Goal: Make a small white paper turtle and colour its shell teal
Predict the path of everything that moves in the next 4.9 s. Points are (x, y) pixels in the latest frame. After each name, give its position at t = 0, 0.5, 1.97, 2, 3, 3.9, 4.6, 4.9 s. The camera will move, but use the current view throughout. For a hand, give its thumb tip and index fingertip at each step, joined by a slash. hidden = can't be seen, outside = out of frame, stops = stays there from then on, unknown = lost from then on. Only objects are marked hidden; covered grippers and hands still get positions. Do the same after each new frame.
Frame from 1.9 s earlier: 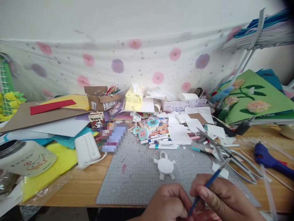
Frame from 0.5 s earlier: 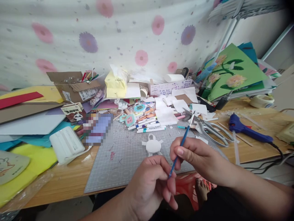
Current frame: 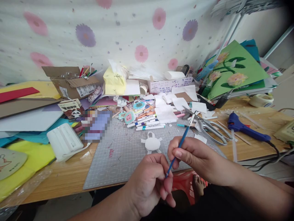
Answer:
blue paintbrush: (181, 142) (178, 141) (176, 143) (176, 143) (176, 145) (178, 140) (178, 141) (176, 147)
left hand: (168, 178)/(171, 173) (166, 174)/(167, 171) (160, 172)/(162, 178) (161, 171)/(162, 178) (158, 174)/(159, 174) (164, 172)/(160, 172) (163, 170)/(160, 174) (158, 178)/(160, 175)
right hand: (172, 151)/(174, 165) (168, 149)/(171, 162) (168, 151)/(164, 159) (168, 151)/(164, 158) (166, 154)/(166, 164) (166, 153)/(166, 160) (166, 155)/(165, 163) (166, 156)/(166, 165)

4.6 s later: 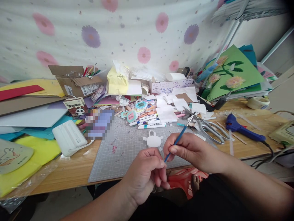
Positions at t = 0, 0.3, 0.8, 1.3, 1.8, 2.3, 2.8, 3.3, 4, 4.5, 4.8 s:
blue paintbrush: (179, 137) (177, 142) (177, 143) (180, 143) (177, 143) (179, 141) (185, 144) (184, 144) stops
left hand: (165, 163)/(162, 166) (160, 170)/(162, 168) (161, 173)/(162, 170) (162, 172)/(163, 170) (160, 167)/(160, 167) (161, 167)/(161, 168) (164, 172)/(167, 171) (168, 171)/(165, 169) (166, 173)/(166, 167) (168, 172)/(166, 168) (163, 174)/(166, 166)
right hand: (168, 149)/(167, 156) (169, 149)/(167, 158) (169, 152)/(168, 160) (169, 154)/(167, 161) (166, 155)/(165, 159) (168, 156)/(167, 159) (176, 158)/(175, 161) (172, 161)/(173, 165) (173, 158)/(174, 163) (173, 157)/(173, 162) (172, 155)/(172, 159)

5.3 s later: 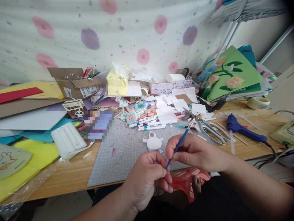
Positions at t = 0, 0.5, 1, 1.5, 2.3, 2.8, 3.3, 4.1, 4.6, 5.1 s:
blue paintbrush: (181, 142) (180, 141) (180, 141) (180, 144) (187, 143) (187, 146) (187, 148) (193, 149) (193, 133) (191, 135)
left hand: (168, 173)/(166, 168) (167, 171)/(168, 168) (167, 173)/(168, 170) (171, 173)/(168, 171) (174, 171)/(172, 177) (174, 177)/(164, 187) (174, 180)/(167, 192) (176, 184)/(161, 192) (166, 162)/(166, 174) (179, 171)/(176, 172)
right hand: (171, 157)/(170, 160) (172, 155)/(172, 157) (172, 155)/(172, 157) (173, 158)/(173, 161) (180, 158)/(180, 163) (178, 162)/(177, 165) (178, 163)/(179, 165) (183, 164)/(187, 168) (181, 138)/(185, 144) (181, 137)/(186, 145)

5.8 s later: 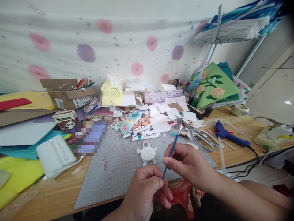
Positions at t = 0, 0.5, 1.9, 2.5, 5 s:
blue paintbrush: (173, 150) (172, 147) (170, 149) (171, 149) (189, 112)
left hand: (165, 183)/(165, 186) (165, 180)/(166, 183) (160, 182)/(162, 182) (161, 183)/(163, 184) (158, 184)/(169, 181)
right hand: (162, 160)/(169, 166) (164, 152)/(169, 158) (160, 153)/(165, 160) (162, 155)/(166, 163) (192, 118)/(190, 117)

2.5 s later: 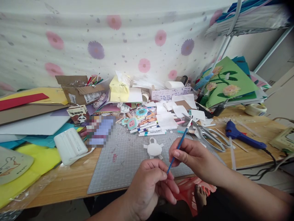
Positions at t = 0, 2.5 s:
blue paintbrush: (180, 144) (198, 109)
right hand: (170, 149)/(174, 157) (201, 115)/(199, 114)

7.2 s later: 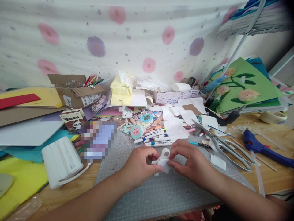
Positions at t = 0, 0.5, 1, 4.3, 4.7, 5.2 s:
white paper turtle: (164, 163) (164, 158) (168, 162) (176, 152) (176, 153) (175, 161)
left hand: (163, 170)/(160, 163) (163, 166)/(157, 161) (159, 156)/(158, 159) (96, 131)/(108, 125) (96, 131)/(107, 125) (169, 168)/(163, 150)
right hand: (170, 161)/(172, 162) (170, 161)/(169, 151) (170, 161)/(174, 163) (177, 151)/(180, 153) (177, 153)/(180, 156) (175, 159)/(177, 161)

